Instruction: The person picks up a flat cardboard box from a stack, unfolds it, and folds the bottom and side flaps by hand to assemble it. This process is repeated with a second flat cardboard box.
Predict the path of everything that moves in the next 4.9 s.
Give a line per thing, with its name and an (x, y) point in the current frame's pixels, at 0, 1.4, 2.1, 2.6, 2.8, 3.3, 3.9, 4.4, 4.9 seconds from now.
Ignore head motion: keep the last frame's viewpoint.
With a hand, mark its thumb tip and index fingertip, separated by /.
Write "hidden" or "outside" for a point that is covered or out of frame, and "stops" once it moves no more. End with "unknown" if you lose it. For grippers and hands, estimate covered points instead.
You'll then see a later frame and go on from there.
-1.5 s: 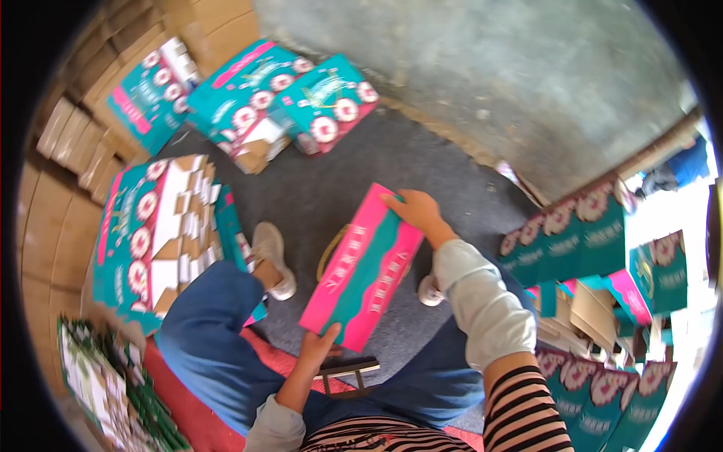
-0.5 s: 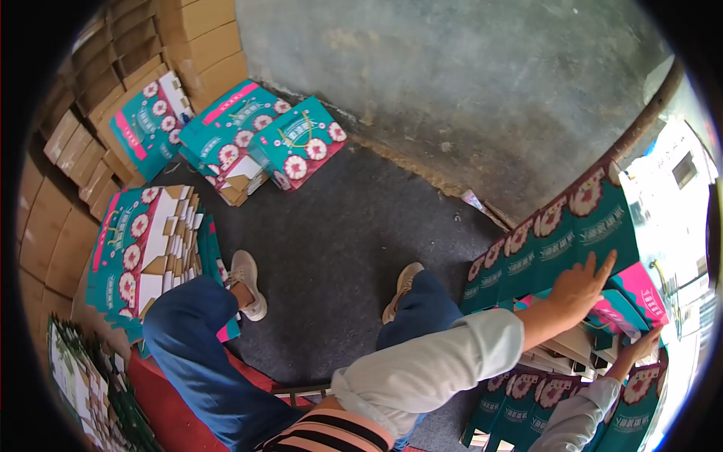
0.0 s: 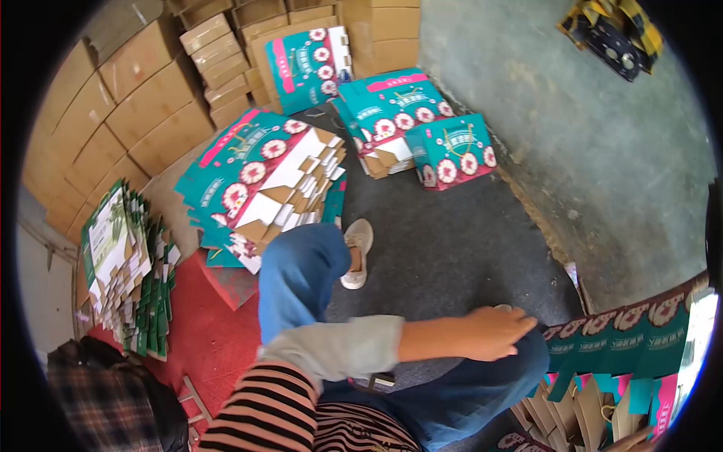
teal and pink gift box: (255, 176) (257, 170) (281, 140) (403, 161) (445, 185) (455, 234) (456, 246) (455, 249) (440, 257)
left hand: (510, 351)/(532, 319) (257, 222)/(254, 198) (265, 104)/(266, 89) (391, 65)/(385, 68) (409, 100)/(404, 103) (371, 220)/(382, 225) (375, 182)/(379, 174) (474, 315)/(443, 264) (443, 310)/(420, 269)

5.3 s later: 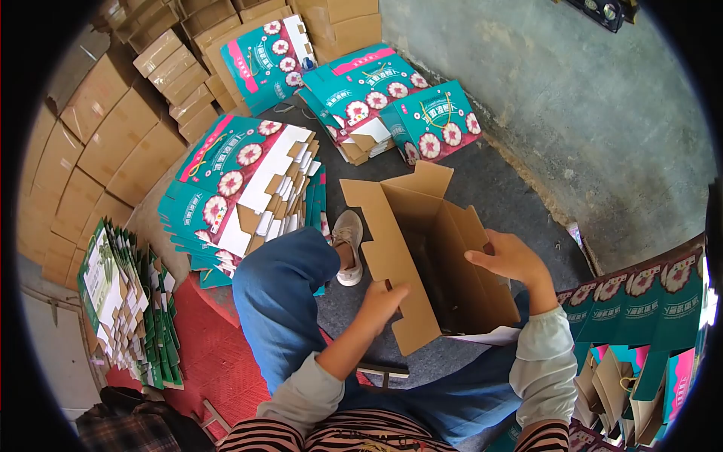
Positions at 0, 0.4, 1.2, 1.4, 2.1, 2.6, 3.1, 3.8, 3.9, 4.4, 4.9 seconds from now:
teal and pink gift box: (435, 260) (451, 255) (451, 269) (447, 271) (442, 266) (449, 269) (451, 270) (433, 252) (433, 252) (434, 258) (437, 261)
left hand: (405, 291)/(403, 271) (413, 282)/(431, 231) (435, 280)/(444, 238) (434, 283)/(439, 244) (438, 340)/(426, 295) (453, 359)/(456, 331) (454, 352)/(457, 327) (406, 303)/(386, 272) (408, 302)/(386, 269) (414, 315)/(420, 286) (417, 314)/(421, 291)
right hand: (473, 254)/(480, 244) (480, 230)/(479, 237) (460, 357)/(458, 343) (456, 378)/(446, 365) (447, 307)/(454, 279) (471, 202)/(472, 213) (480, 226)/(489, 206) (510, 251)/(513, 228) (494, 259)/(500, 221) (470, 288)/(465, 253) (473, 295)/(463, 265)

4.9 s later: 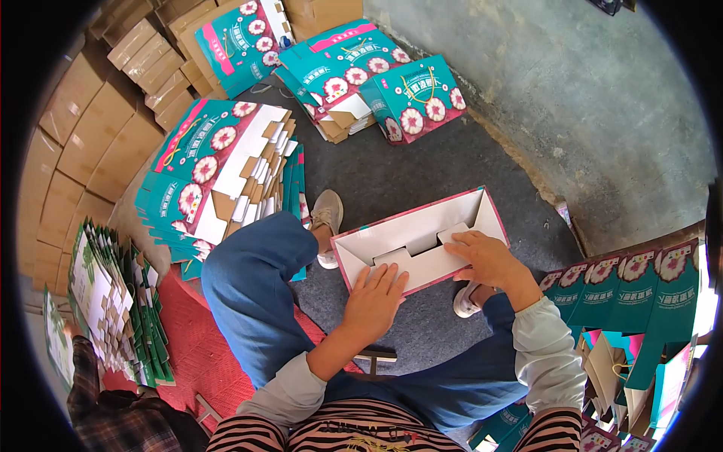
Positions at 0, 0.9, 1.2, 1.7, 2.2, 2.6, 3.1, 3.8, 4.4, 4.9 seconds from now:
teal and pink gift box: (420, 243) (424, 254) (430, 181) (414, 235) (418, 270) (417, 275) (422, 276) (422, 270) stops
left hand: (400, 300)/(404, 275) (340, 238)/(360, 251) (369, 270)/(341, 220) (333, 284)/(332, 267) (363, 286)/(334, 260) (356, 288)/(339, 270) (376, 304)/(348, 276) (365, 289)/(346, 266) (377, 295)/(374, 279) (370, 266)/(357, 234)
right hand: (460, 278)/(449, 246) (506, 192)/(482, 210) (545, 189)/(511, 197) (499, 212)/(486, 214) (461, 241)/(476, 226) (449, 246)/(457, 229) (448, 243)/(454, 222) (445, 229)/(456, 213) (441, 241)/(445, 221) (458, 229)/(459, 219)

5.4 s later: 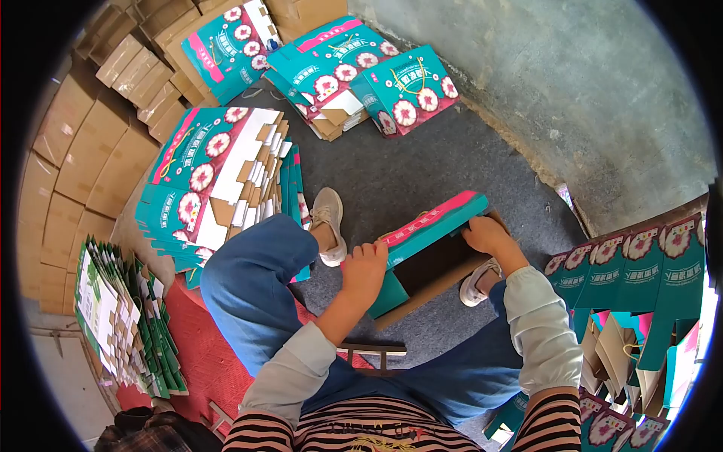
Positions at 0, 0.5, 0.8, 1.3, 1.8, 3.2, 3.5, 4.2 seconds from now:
teal and pink gift box: (429, 258) (431, 257) (428, 256) (415, 249) (420, 250) (413, 246) (415, 247) (444, 208)
left hand: (376, 265)/(376, 243) (410, 265)/(405, 234) (406, 268)/(411, 227) (399, 268)/(393, 231) (399, 269)/(392, 234) (377, 267)/(343, 246) (375, 267)/(365, 275) (385, 269)/(379, 254)
right hand: (463, 231)/(469, 228) (476, 214)/(486, 222) (463, 231)/(475, 231) (454, 200)/(458, 185) (453, 229)/(456, 224) (453, 231)/(478, 189) (456, 226)/(470, 198) (496, 203)/(521, 151)

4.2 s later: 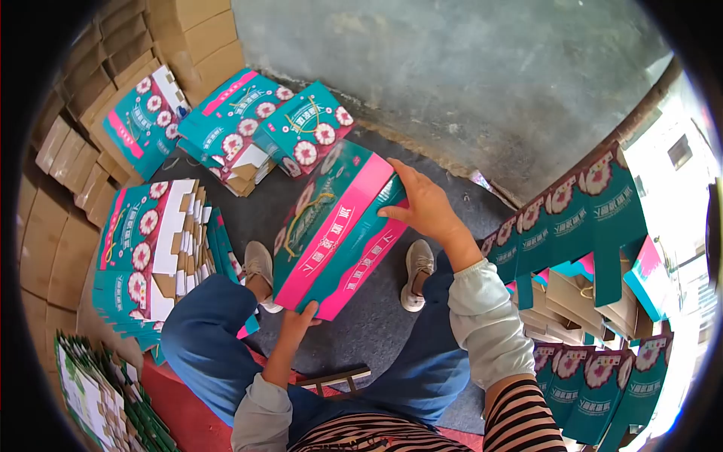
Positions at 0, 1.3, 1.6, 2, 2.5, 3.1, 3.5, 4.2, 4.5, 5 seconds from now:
teal and pink gift box: (612, 215) (612, 215) (625, 216) (626, 221) (642, 245) (642, 261) (602, 223) hidden hidden hidden
teal and pink gift box: (342, 232) (378, 239) (383, 232) (387, 233) (407, 225) (409, 228) (441, 214) (495, 270) (486, 272) (501, 256)
stack of assembled teal gift boxes: (537, 243) (537, 243) (540, 249) (542, 250) (557, 265) (567, 276) (577, 274) stops
left hand: (312, 301)/(306, 289) (312, 265)/(301, 265) (312, 267)/(302, 266) (310, 270)/(301, 270) (331, 260)/(319, 260) (330, 258)/(320, 260) (372, 247)/(360, 247) (463, 296)/(461, 275) (449, 291)/(444, 271) (228, 322)/(208, 295)
right hand: (382, 214)/(393, 160) (460, 258)/(464, 253) (482, 273)/(485, 264) (485, 267)/(488, 259) (508, 281)/(509, 272) (520, 290)/(523, 283) (470, 227)/(467, 226) (514, 331)/(516, 327) (485, 331)/(486, 332) (428, 280)/(421, 282)

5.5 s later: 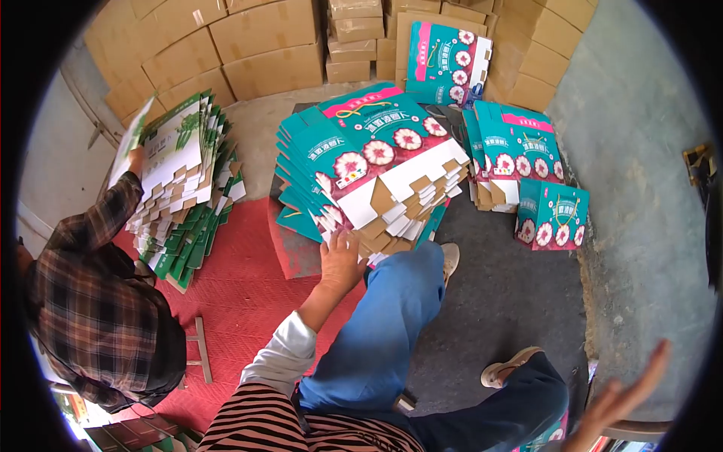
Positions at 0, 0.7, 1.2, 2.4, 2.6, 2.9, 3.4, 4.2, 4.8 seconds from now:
teal and pink gift box: (378, 156) (375, 158) (383, 143) (596, 317) (554, 315) (535, 331) (538, 322) (535, 330) (537, 336)
left hand: (364, 261)/(354, 236) (402, 203)/(395, 175) (393, 172)/(393, 161) (594, 328)/(599, 312) (515, 335)/(518, 316) (508, 338)/(531, 312) (490, 385)/(515, 358) (494, 381)/(507, 355) (504, 361)/(505, 353)
right hand: (621, 375)/(661, 347) (517, 347)/(521, 321) (527, 349)/(531, 330) (613, 337)/(607, 333) (585, 331)/(579, 326) (564, 327)/(557, 323) (575, 309)/(576, 303) (573, 302)/(586, 284) (556, 344)/(562, 342)

